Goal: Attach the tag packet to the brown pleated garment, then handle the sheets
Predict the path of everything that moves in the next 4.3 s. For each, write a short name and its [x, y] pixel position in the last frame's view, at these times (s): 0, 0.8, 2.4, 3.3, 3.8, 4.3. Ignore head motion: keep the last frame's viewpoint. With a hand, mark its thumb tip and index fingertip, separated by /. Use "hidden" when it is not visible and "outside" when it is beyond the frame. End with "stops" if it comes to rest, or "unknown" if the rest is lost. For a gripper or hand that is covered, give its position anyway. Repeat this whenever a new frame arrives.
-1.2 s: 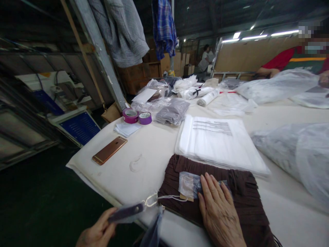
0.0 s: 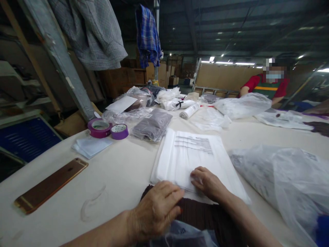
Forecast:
left hand: [179, 208]/[186, 196] [175, 184]/[179, 168] [187, 166]/[187, 169] [183, 166]/[184, 170] [152, 162]/[155, 164] unknown
right hand: [195, 178]/[192, 178] [195, 175]/[193, 177] [212, 202]/[215, 202] [205, 174]/[209, 182] [240, 189]/[234, 185] [235, 193]/[237, 191]

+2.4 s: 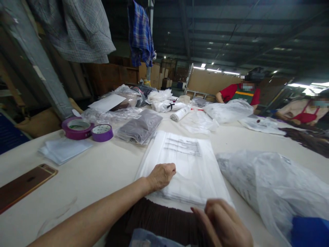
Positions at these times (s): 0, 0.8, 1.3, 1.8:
left hand: [174, 172]/[174, 174] [170, 172]/[171, 176] [135, 168]/[139, 170] unknown
right hand: [197, 213]/[200, 212] [192, 180]/[195, 188] [225, 195]/[220, 190] [220, 201]/[222, 197]

